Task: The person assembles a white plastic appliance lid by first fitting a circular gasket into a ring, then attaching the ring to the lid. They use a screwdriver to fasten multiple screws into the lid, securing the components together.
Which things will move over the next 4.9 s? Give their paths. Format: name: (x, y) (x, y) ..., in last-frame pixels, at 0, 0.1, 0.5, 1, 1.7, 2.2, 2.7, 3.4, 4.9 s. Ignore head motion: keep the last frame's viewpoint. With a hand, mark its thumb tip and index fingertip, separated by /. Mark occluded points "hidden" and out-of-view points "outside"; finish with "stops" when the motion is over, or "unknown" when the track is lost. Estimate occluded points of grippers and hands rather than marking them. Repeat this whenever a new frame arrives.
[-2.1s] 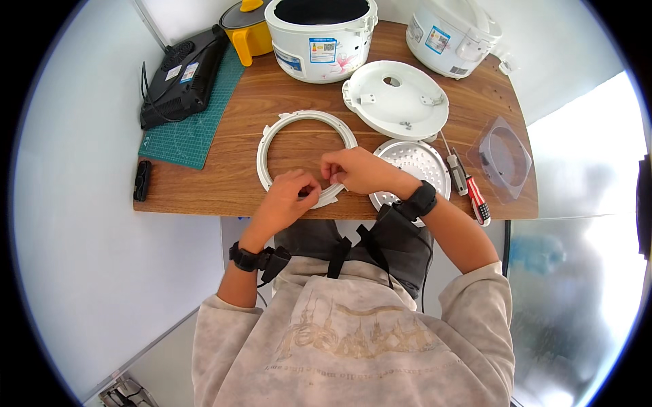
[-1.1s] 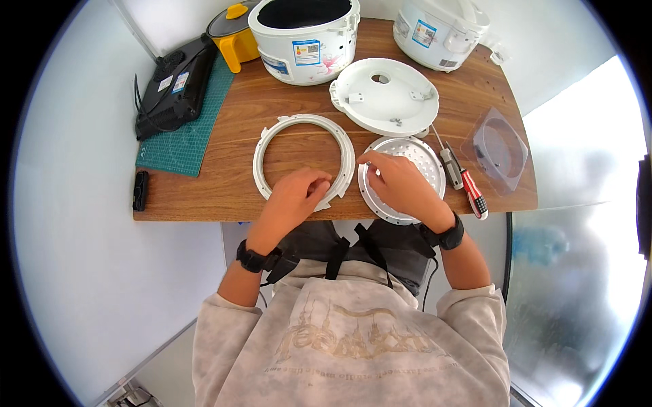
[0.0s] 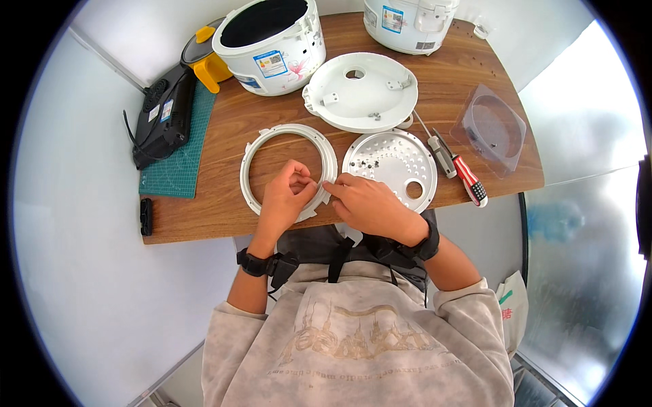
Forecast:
white plastic ring with gasket: (288, 173) (288, 174) (287, 174) (286, 174) (287, 173) (289, 172) (289, 172) (285, 175) (271, 180)
left hand: (314, 184)/(306, 177) (314, 181)/(309, 175) (320, 170)/(316, 173) (320, 172)/(317, 172) (247, 166)/(240, 156) (249, 159)/(244, 157) (245, 157)/(243, 160) (241, 190)/(245, 180) (262, 214)/(263, 214)
right hand: (340, 202)/(328, 186) (339, 201)/(326, 185) (336, 204)/(324, 187) (335, 208)/(326, 190) (339, 206)/(330, 189) (338, 206)/(329, 188) (340, 206)/(331, 189) (336, 193)/(329, 175) (292, 202)/(295, 206)

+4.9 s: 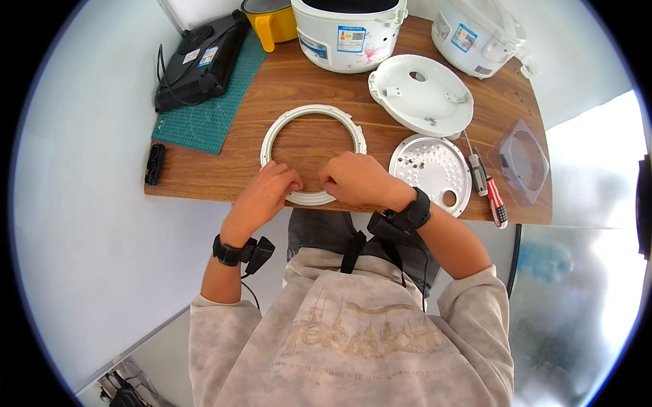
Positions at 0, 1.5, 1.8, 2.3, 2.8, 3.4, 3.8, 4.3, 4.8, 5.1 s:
left hand: (294, 187)/(295, 187) (299, 197)/(301, 192) (301, 193)/(299, 192) (299, 194)/(298, 192) (289, 173)/(289, 171) (288, 122)/(282, 117) (288, 125)/(282, 116) (318, 198)/(318, 194) (314, 195)/(316, 192) (315, 200)/(321, 197)
right hand: (329, 181)/(330, 186) (329, 192)/(329, 191) (325, 188)/(329, 187) (327, 189)/(328, 191) (333, 190)/(332, 190) (353, 146)/(351, 127) (357, 161)/(354, 131) (354, 164)/(354, 131) (355, 159)/(351, 139) (357, 169)/(354, 152)

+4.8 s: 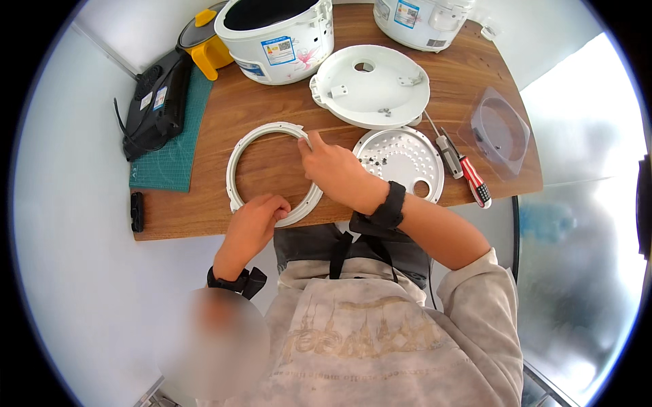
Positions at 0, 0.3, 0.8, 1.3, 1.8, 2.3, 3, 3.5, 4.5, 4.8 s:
dimpled round metal plate: (398, 169) (398, 169) (398, 169) (387, 172) (391, 171) (388, 179) (312, 181) (290, 169) stops
left hand: (282, 212)/(284, 209) (285, 217)/(290, 213) (307, 198)/(310, 188) (345, 210)/(342, 197) (350, 206)/(349, 194) (334, 212)/(341, 205) (256, 222)/(262, 199) (244, 206)/(245, 187) (243, 200)/(240, 180) (241, 187)/(241, 176)
right hand: (316, 167)/(308, 148) (319, 177)/(312, 161) (402, 197)/(402, 182) (430, 195)/(436, 179) (427, 196)/(438, 175) (427, 198)/(437, 175) (358, 193)/(364, 163) (331, 173)/(339, 151) (330, 171)/(337, 150) (330, 170)/(334, 145)

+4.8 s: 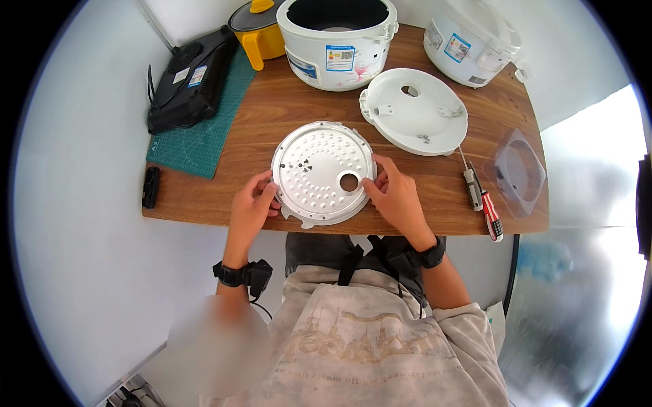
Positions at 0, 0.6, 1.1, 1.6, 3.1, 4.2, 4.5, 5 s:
white plastic ring with gasket: (323, 175) (329, 181) (365, 193) (371, 199) (373, 202) stops
dimpled round metal plate: (324, 173) (329, 179) (366, 189) (373, 195) (375, 198) stops
gray-handled screwdriver: (471, 180) (471, 180) (471, 180) (471, 180) (471, 180) (460, 178) (470, 182) (475, 222)
left hand: (273, 185)/(272, 173) (285, 187)/(279, 179) (316, 183)/(312, 187) (328, 175)/(323, 175) (333, 182)/(333, 163) (333, 185)/(337, 180) (327, 188)/(330, 184) (344, 197)/(349, 194)
right hand: (364, 184)/(372, 161) (370, 192)/(380, 165) (408, 203)/(417, 175) (413, 206)/(421, 179) (414, 205)/(422, 181) (462, 199)/(474, 194) (474, 200)/(484, 195) (510, 231)/(509, 219)

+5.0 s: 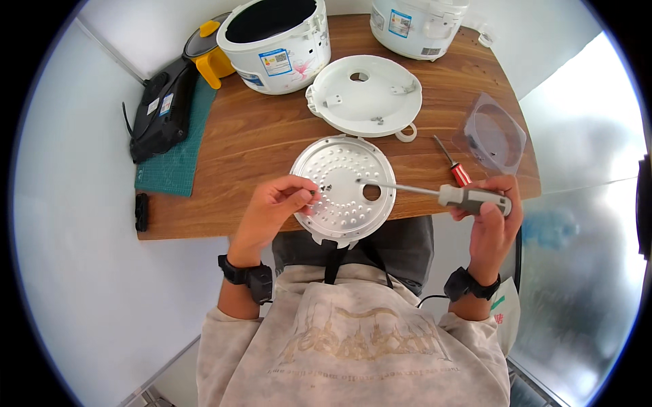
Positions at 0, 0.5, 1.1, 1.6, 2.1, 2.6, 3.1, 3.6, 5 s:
gray-handled screwdriver: (445, 194) (411, 200) (403, 206) (407, 203) (405, 192) (405, 193) (410, 193) (416, 191) (414, 159)
small dark screw: hidden (323, 196) (315, 182) (317, 184) (316, 178) (315, 182) (320, 187) (320, 186) (332, 199)
left hand: (307, 192)/(313, 188) (316, 194)/(321, 189) (307, 184)/(313, 175) (310, 187)/(314, 178) (309, 180)/(314, 170) (310, 184)/(314, 177) (315, 192)/(318, 182) (320, 197)/(318, 178) (339, 240)/(336, 226)
right hand: (485, 198)/(484, 185) (451, 201)/(452, 185) (430, 226)/(446, 200) (438, 222)/(451, 195) (433, 205)/(448, 184) (434, 202)/(449, 186) (440, 201)/(456, 179) (448, 198)/(461, 175) (443, 140)/(455, 102)

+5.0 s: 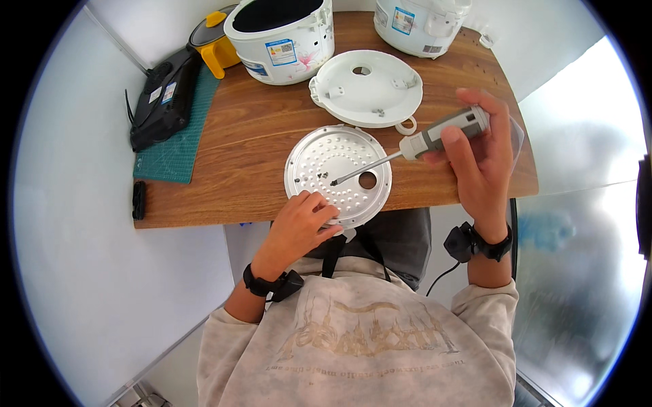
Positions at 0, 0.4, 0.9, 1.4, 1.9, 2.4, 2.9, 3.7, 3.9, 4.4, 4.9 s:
white plastic ring with gasket: (337, 179) (306, 159) (300, 153) (299, 152) (298, 153) (296, 153) (293, 154) (291, 155) stops
dimpled round metal plate: (337, 176) (307, 157) (300, 151) (300, 150) (298, 151) (296, 152) (294, 152) (292, 153) stops
gray-handled screwdriver: (414, 147) (369, 131) (334, 145) (331, 145) (329, 145) (332, 141) (323, 146) (303, 154) (307, 153) (305, 153) (299, 155)
small dark screw: (333, 183) (329, 176) (317, 181) (316, 180) (312, 181) (312, 181) (315, 182) (312, 183) (311, 184) (310, 184) (304, 183)
left hand: (337, 229)/(335, 216) (314, 205)/(311, 195) (311, 196)/(315, 183) (310, 197)/(316, 183) (309, 198)/(315, 183) (307, 199)/(313, 184) (312, 194)/(313, 184) (312, 190)/(311, 184) (311, 191)/(310, 185) stops
right hand: (442, 128)/(455, 94) (377, 120)/(379, 72) (341, 144)/(327, 100) (338, 143)/(321, 102) (337, 143)/(323, 100) (343, 138)/(331, 95) (331, 146)/(312, 103) (323, 166)/(283, 136) (328, 161)/(288, 127) (332, 162)/(289, 131) (340, 157)/(287, 139)

